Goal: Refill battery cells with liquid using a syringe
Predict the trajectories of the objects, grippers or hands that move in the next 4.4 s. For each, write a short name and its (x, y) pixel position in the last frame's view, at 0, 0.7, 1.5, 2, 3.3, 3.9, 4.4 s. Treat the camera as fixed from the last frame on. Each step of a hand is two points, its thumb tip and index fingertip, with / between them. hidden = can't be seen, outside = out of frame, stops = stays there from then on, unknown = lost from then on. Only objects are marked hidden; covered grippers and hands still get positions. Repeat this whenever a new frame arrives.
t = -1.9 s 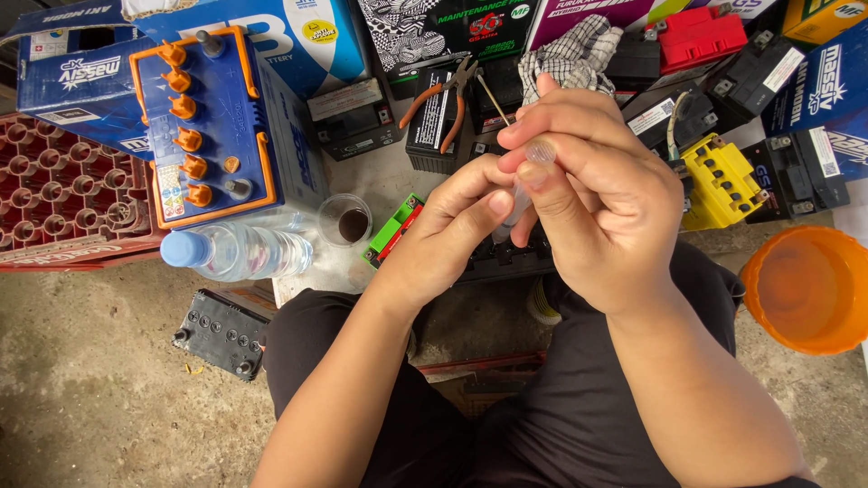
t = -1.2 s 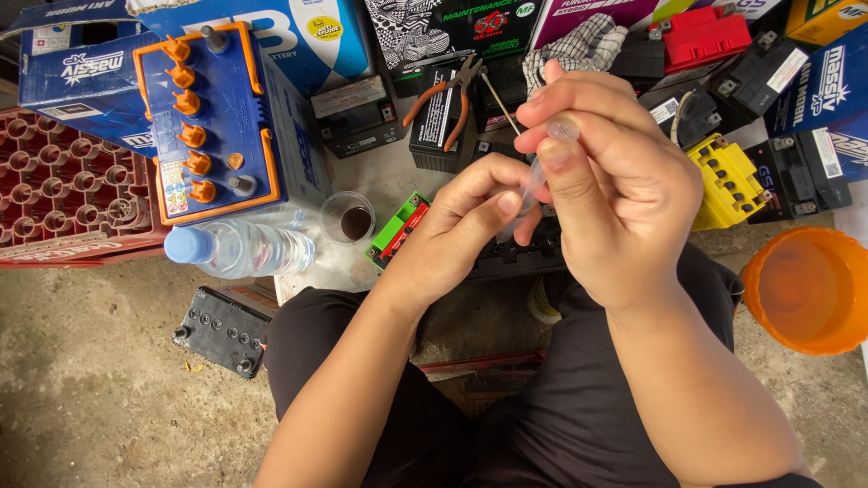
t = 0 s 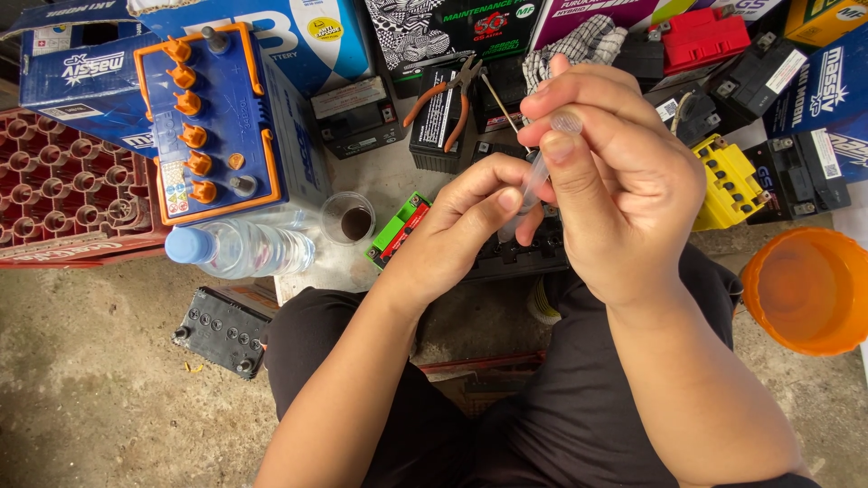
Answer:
clear plastic syringe: (534, 179) (534, 178) (528, 171) (523, 166) (500, 168) (480, 162) (451, 172)
left hand: (512, 195)/(546, 193) (513, 195)/(542, 188) (510, 187)/(540, 184) (506, 178)/(538, 181) (486, 171)/(510, 170) (472, 166)/(492, 170) (444, 183)/(466, 171)
right hand: (542, 134)/(523, 141) (545, 135)/(528, 141) (543, 115)/(522, 115) (533, 109)/(514, 100) (516, 108)/(490, 89) (661, 156)/(667, 117) (670, 233)/(683, 199)

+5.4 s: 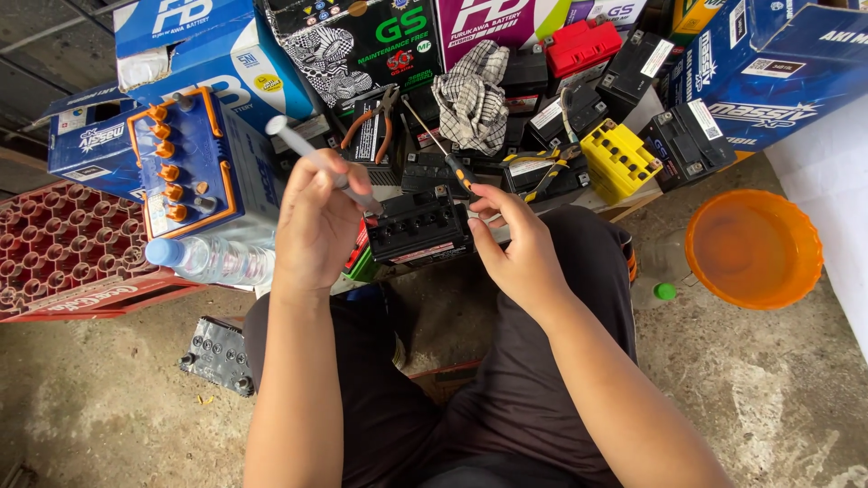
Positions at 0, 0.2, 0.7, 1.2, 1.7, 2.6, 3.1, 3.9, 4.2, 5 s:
clear plastic syringe: (330, 171) (290, 181) (621, 316) (705, 334) (725, 306) (722, 301) (721, 292) (726, 293) (729, 292) (746, 293)
left hand: (322, 177)/(340, 170) (285, 191)/(305, 181) (605, 319)/(626, 315) (703, 326)/(730, 327) (684, 286)/(722, 261) (679, 277)/(696, 252) (680, 277)/(695, 254) (679, 278)/(696, 256) (680, 280)/(699, 257) (603, 379)/(637, 368)
right hand: (471, 221)/(471, 186) (483, 217)/(484, 181) (640, 425)/(665, 275) (690, 353)/(718, 299) (676, 312)/(721, 283) (704, 298)/(713, 287) (708, 291)/(714, 276) (710, 288)/(710, 278) (713, 287)/(707, 278) (786, 325)/(773, 282)

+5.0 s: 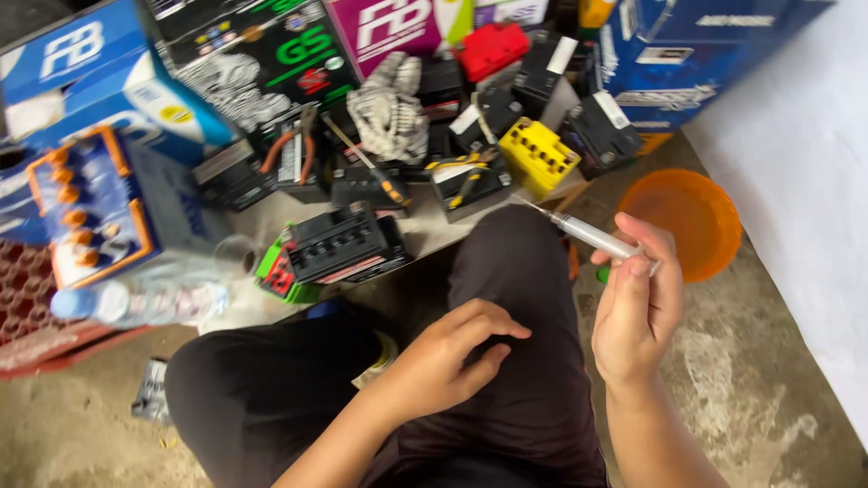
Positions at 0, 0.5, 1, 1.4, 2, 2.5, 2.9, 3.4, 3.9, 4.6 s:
clear plastic syringe: (599, 240) (359, 264) (287, 266) (261, 238) (252, 229) (254, 229) (255, 239) (255, 236) (262, 232) (260, 227)
left hand: (498, 355)/(522, 336) (319, 314)/(248, 273) (313, 293)/(229, 252) (304, 293)/(241, 244) (231, 218)/(227, 169) (236, 220)/(226, 163) (246, 228)/(231, 164) (241, 221)/(231, 160) (255, 220)/(234, 156) (258, 218)/(236, 157)
right hand: (635, 262)/(620, 223) (377, 257)/(355, 238) (299, 261)/(280, 244) (246, 229)/(248, 213) (240, 223)/(225, 202) (242, 220)/(229, 204) (229, 231)/(215, 218) (229, 233)/(219, 227) (227, 220)/(223, 213) (218, 209)/(221, 214)

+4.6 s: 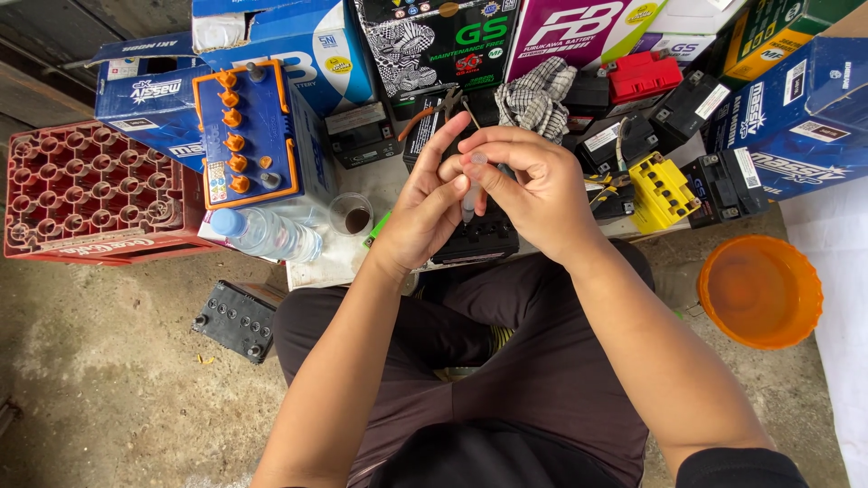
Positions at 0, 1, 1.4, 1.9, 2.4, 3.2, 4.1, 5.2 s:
clear plastic syringe: (472, 190) (468, 189) (466, 186) (473, 185) (477, 184) (477, 182) (472, 179) (476, 170)
left hand: (465, 180)/(460, 115) (460, 184)/(479, 165) (460, 179)/(477, 160) (466, 175)/(457, 130) (467, 176)/(462, 131) (466, 176)/(461, 140) (464, 167)/(486, 173) (464, 170)/(491, 172)
right hand: (469, 161)/(463, 166) (458, 161)/(461, 156) (458, 158)/(450, 162) (467, 152)/(459, 163) (472, 147)/(468, 155) (477, 143)/(468, 150) (469, 140)/(463, 149) (470, 129)/(457, 124)

